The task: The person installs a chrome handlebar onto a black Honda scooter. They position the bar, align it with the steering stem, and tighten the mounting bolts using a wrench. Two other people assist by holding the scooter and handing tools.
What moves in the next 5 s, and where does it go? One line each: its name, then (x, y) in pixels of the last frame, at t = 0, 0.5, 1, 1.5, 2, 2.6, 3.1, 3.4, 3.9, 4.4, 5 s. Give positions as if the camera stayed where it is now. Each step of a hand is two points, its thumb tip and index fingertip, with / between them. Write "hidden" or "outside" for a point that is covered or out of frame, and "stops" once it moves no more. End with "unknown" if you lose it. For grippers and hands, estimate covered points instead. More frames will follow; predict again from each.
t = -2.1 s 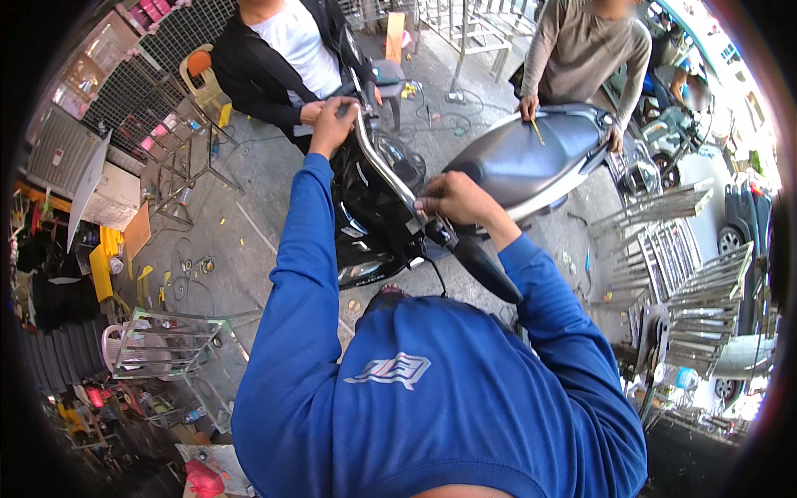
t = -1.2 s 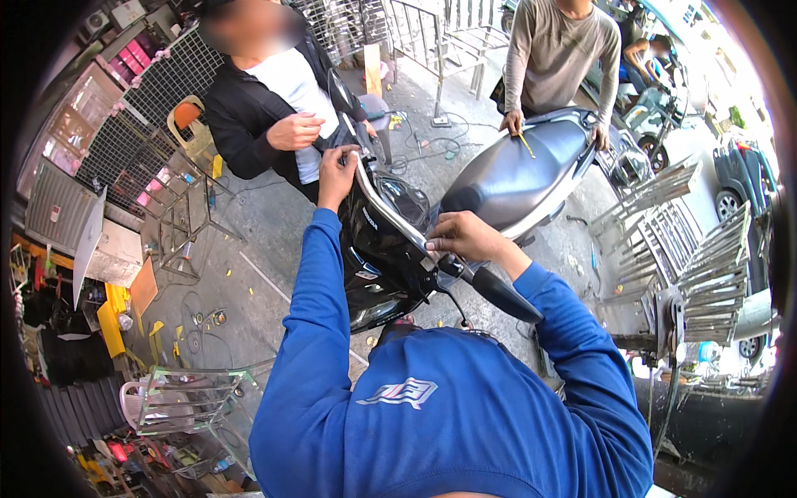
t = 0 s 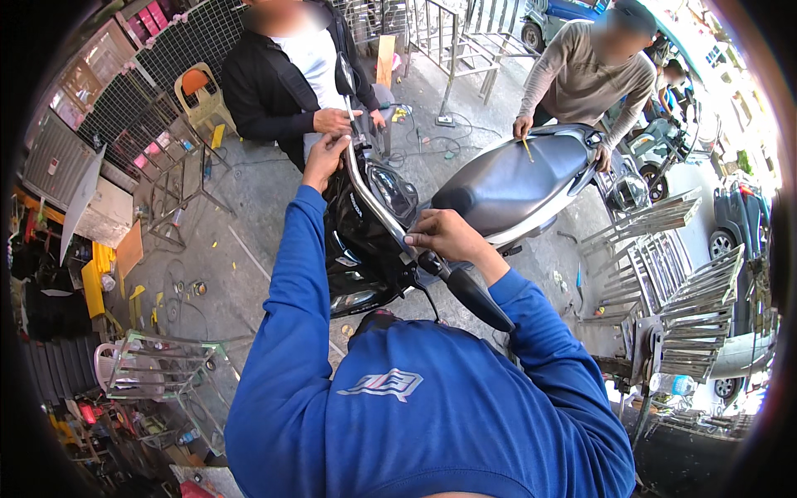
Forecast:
curved chrome bar: (370, 199) (366, 201) (362, 200) (374, 207) (369, 202) (368, 201) (371, 200) (374, 201) (334, 232) (352, 300) (455, 352)
left hand: (348, 136)/(350, 136) (345, 139)/(341, 147) (339, 136)/(336, 153) (348, 138)/(349, 159) (347, 137)/(348, 159) (346, 136)/(345, 159) (350, 137)/(352, 160) (348, 139)/(355, 159) (298, 150)/(314, 159) (332, 280)/(339, 272) (393, 319)/(396, 308)
right hand: (407, 243)/(410, 236) (402, 243)/(407, 237) (401, 233)/(404, 230) (376, 140)/(365, 164) (402, 213)/(400, 223) (407, 245)/(404, 231) (411, 245)/(408, 233) (414, 243)/(412, 232) (586, 293)/(572, 288) (415, 390)/(416, 344) (473, 389)/(477, 379)

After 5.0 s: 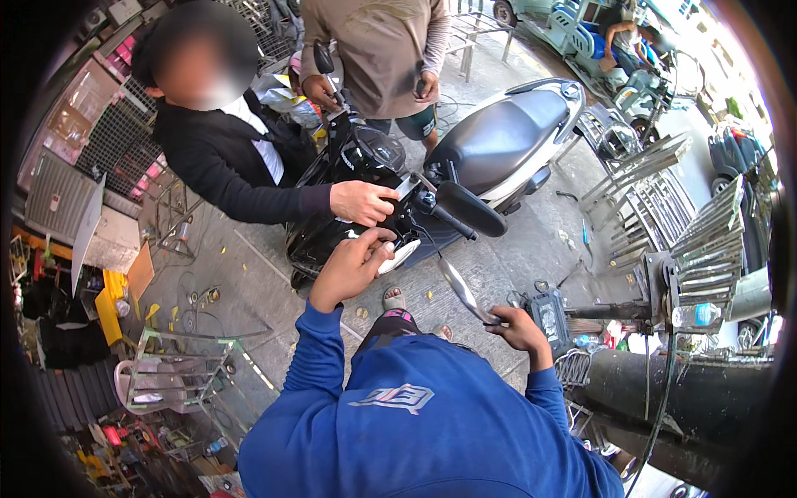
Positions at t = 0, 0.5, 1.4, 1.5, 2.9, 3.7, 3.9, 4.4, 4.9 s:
curved chrome bar: (463, 294) (529, 330) (547, 280) (547, 279) hidden (522, 263) (523, 280) (559, 247) (530, 312)
left hand: (390, 245)/(393, 239) (384, 192)/(385, 167) (427, 224)/(404, 201) (426, 224)/(402, 201) (384, 155)/(378, 148) (407, 199)/(398, 195) (407, 198)/(399, 195) (377, 173)/(367, 189) (383, 172)/(372, 154)
right hand: (487, 331)/(490, 320) (513, 362)/(518, 358) (539, 310)/(539, 306) (540, 309)/(540, 305) (523, 325)/(520, 322) (522, 292)/(521, 290) (526, 306)/(524, 302) (547, 271)/(549, 274) (515, 326)/(515, 332)

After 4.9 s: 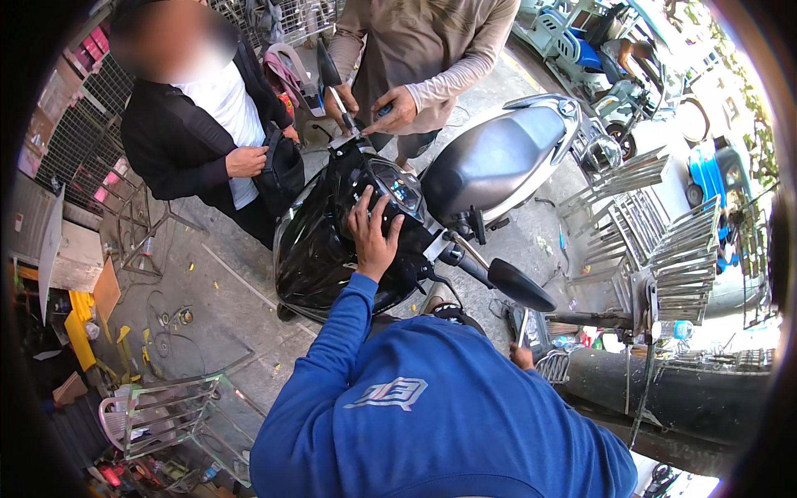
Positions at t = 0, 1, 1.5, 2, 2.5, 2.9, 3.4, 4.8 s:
curved chrome bar: (523, 330) (609, 240) (365, 223) (373, 193) (362, 193) (367, 197) (368, 200) (375, 207)
left hand: (401, 217)/(387, 195) (395, 210)/(385, 194) (330, 179)/(329, 141) (328, 145)/(333, 123) (328, 143)/(331, 124) (320, 145)/(333, 126) (326, 145)/(340, 126) (341, 157)/(330, 131)
right hand: (509, 344)/(509, 349) (595, 274)/(594, 265) (409, 298)/(405, 242) (435, 261)/(431, 216) (423, 261)/(420, 214) (424, 262)/(426, 224) (431, 281)/(444, 264) (428, 265)/(439, 251)

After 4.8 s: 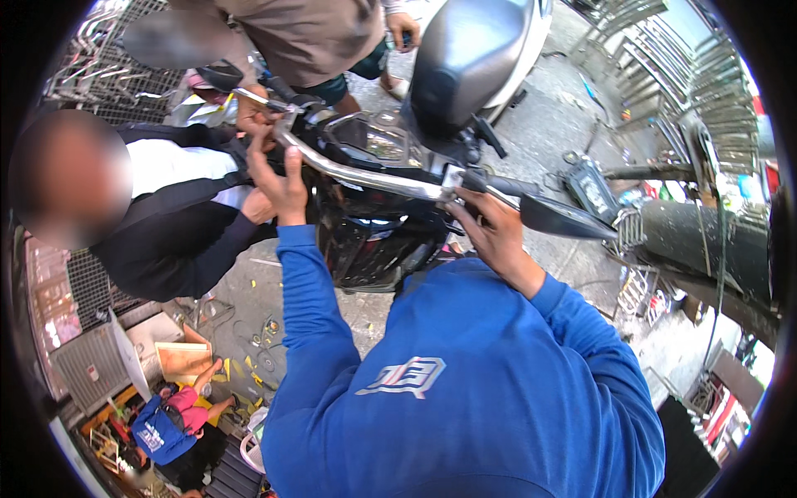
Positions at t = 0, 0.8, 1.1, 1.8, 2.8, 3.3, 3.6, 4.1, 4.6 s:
right hand: (450, 210)/(455, 189) (451, 211)/(456, 189) (449, 214)/(456, 189) (448, 214)/(453, 191) (449, 211)/(455, 180) (494, 262)/(499, 260) (506, 272)/(503, 268) (496, 272)/(492, 267) (487, 262)/(482, 256)

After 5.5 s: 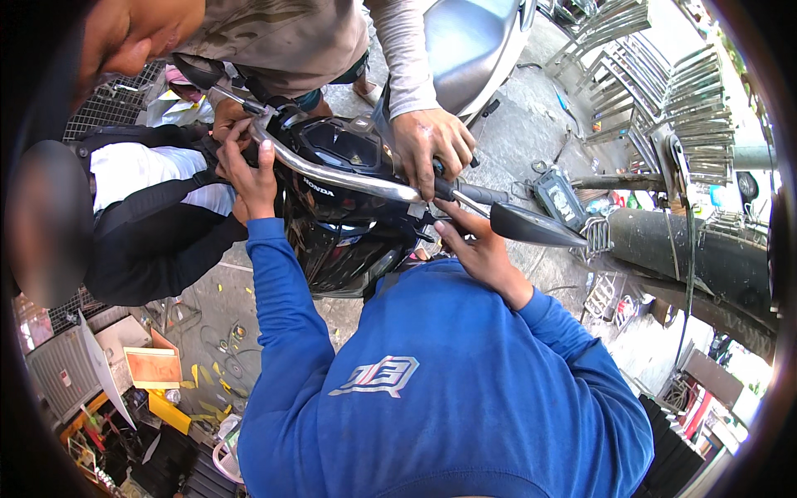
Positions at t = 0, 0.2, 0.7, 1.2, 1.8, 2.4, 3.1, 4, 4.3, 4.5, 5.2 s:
left hand: (272, 142)/(247, 123) (269, 143)/(246, 124) (274, 142)/(246, 125) (270, 140)/(246, 123) (262, 143)/(241, 124) (263, 145)/(243, 125) (267, 145)/(246, 127) (266, 142)/(245, 125) (262, 138)/(243, 123) stops
right hand: (439, 229)/(438, 204) (427, 217)/(431, 198) (426, 215)/(433, 206) (420, 236)/(420, 204) (405, 218)/(407, 189) (408, 217)/(409, 187) (409, 215)/(410, 188) (412, 229)/(413, 185) stops

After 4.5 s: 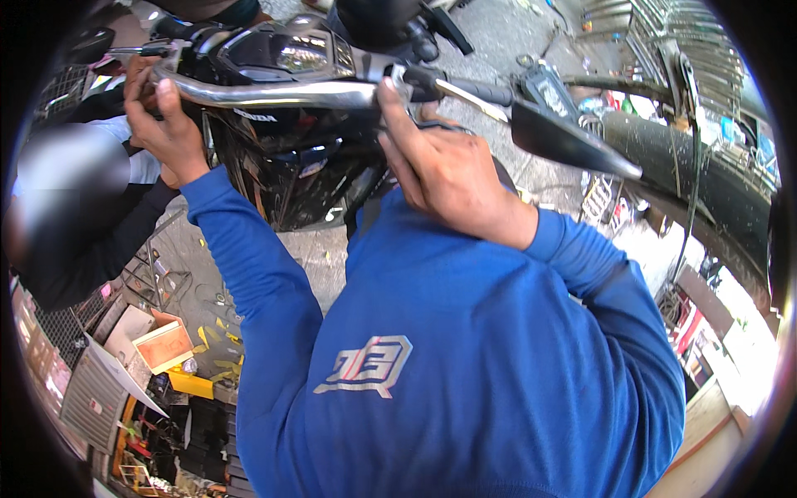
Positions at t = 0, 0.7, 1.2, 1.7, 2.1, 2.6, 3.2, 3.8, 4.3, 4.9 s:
curved chrome bar: (268, 95) (263, 97) (269, 98) (261, 96) (265, 101) (266, 97) (270, 92) (278, 79) (270, 65) (276, 54)
left hand: (166, 79)/(150, 72) (165, 80)/(150, 73) (172, 81)/(153, 72) (190, 78)/(161, 74) (185, 84)/(159, 75) (184, 81)/(158, 72) (194, 78)/(164, 71) (203, 73)/(163, 69) (201, 61)/(164, 57) (189, 52)/(170, 47)
right hand: (386, 148)/(385, 81) (383, 148)/(383, 80) (394, 148)/(387, 85) (400, 141)/(391, 84) (396, 146)/(386, 86) (394, 140)/(385, 85) (389, 141)/(385, 84) (395, 112)/(378, 77) (375, 93)/(370, 63) (379, 79)/(391, 53)

